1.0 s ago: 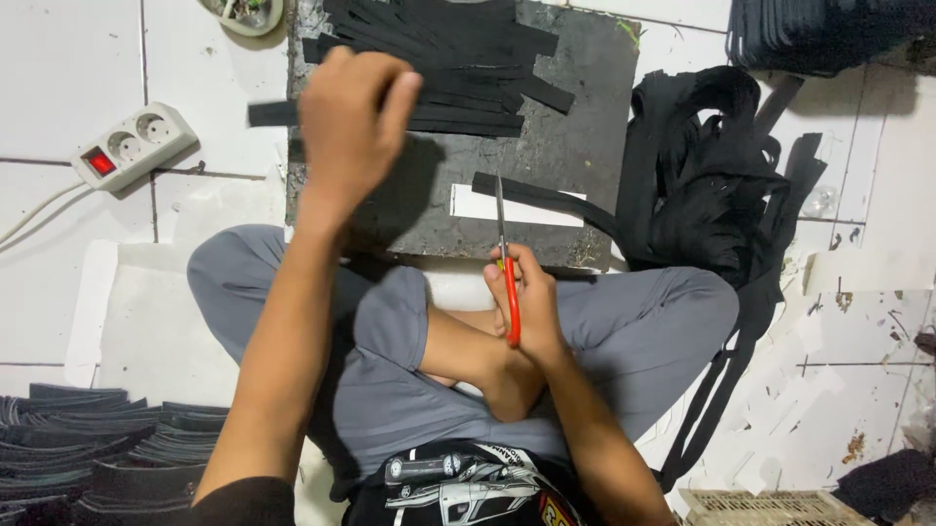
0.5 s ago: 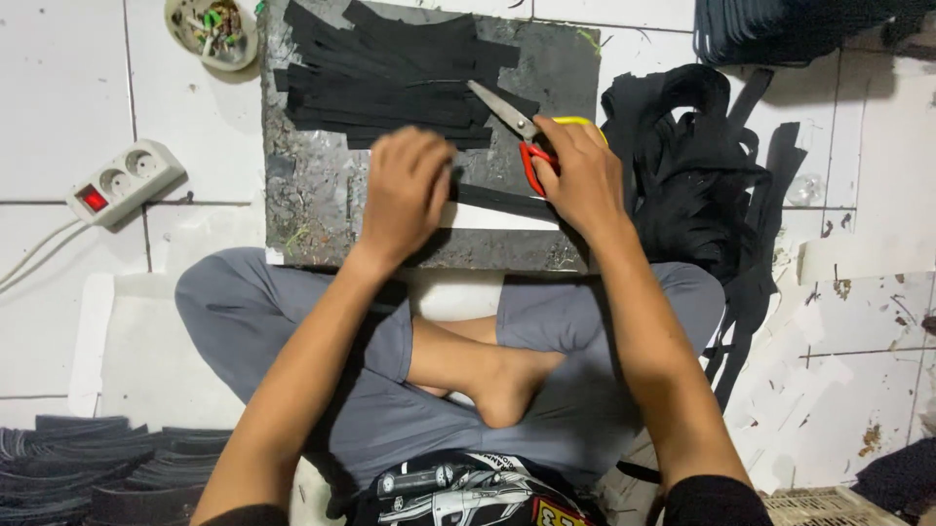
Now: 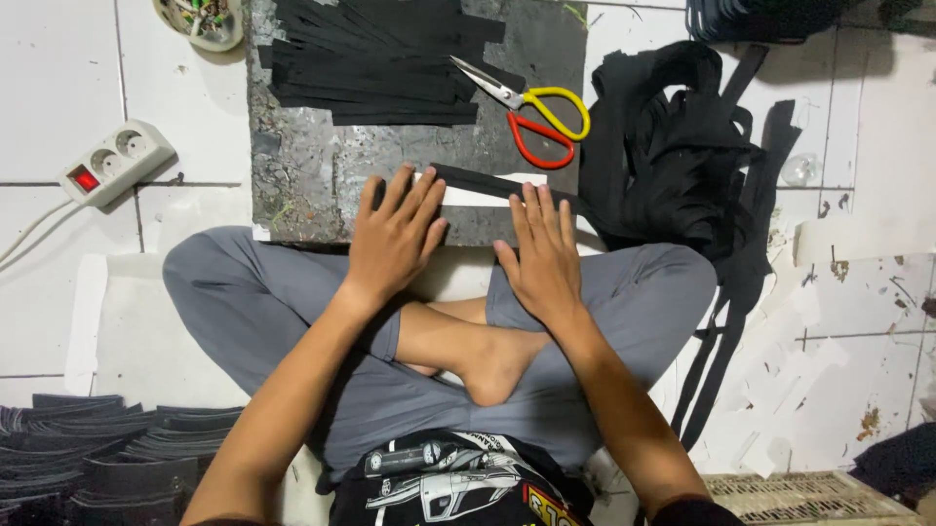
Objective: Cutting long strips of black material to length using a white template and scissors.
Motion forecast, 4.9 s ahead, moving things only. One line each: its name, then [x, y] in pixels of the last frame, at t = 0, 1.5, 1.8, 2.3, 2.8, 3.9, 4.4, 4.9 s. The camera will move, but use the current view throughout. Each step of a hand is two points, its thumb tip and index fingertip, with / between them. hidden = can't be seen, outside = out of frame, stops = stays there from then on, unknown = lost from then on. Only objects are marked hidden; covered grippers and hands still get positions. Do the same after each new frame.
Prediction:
long black strip: [494, 186] [482, 192] stops
left hand: [442, 223]/[439, 182] [526, 241]/[516, 186] [525, 240]/[514, 186] [523, 240]/[514, 186] [525, 240]/[517, 184] [528, 232]/[523, 185] stops
right hand: [497, 246]/[515, 195] [533, 231]/[538, 194] [535, 228]/[545, 191] [538, 226]/[555, 189] [537, 226]/[553, 189] [536, 228]/[544, 192] [537, 228]/[545, 194] [543, 138]/[542, 99]

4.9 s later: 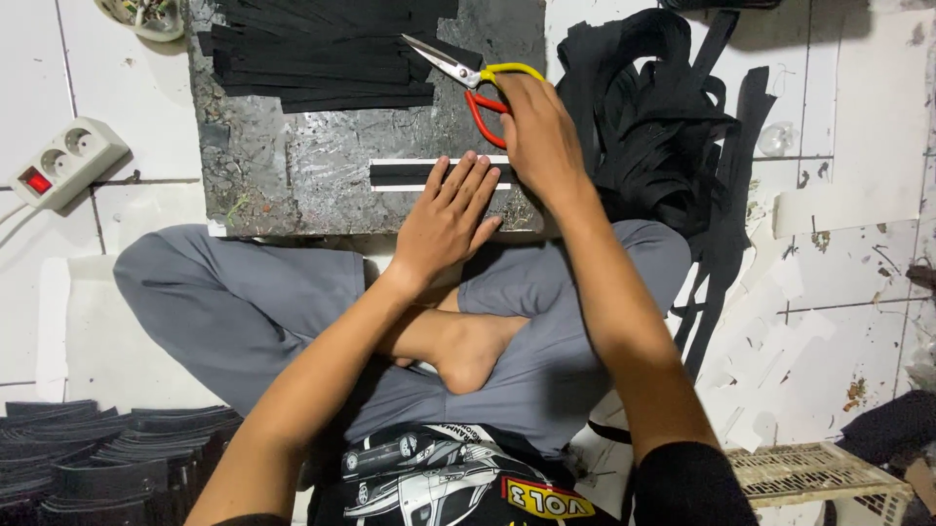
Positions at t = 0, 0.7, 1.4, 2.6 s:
scissors with red and yellow handles: [478, 82] [528, 243] [520, 250] [449, 255]
long black strip: [437, 174] [437, 174] [436, 174] [416, 170]
left hand: [498, 219]/[493, 168] [497, 218]/[493, 168] [496, 218]/[492, 168] [411, 162]/[406, 174]
right hand: [506, 118]/[500, 75] [513, 253]/[509, 246] [506, 254]/[500, 266] [437, 271]/[434, 262]

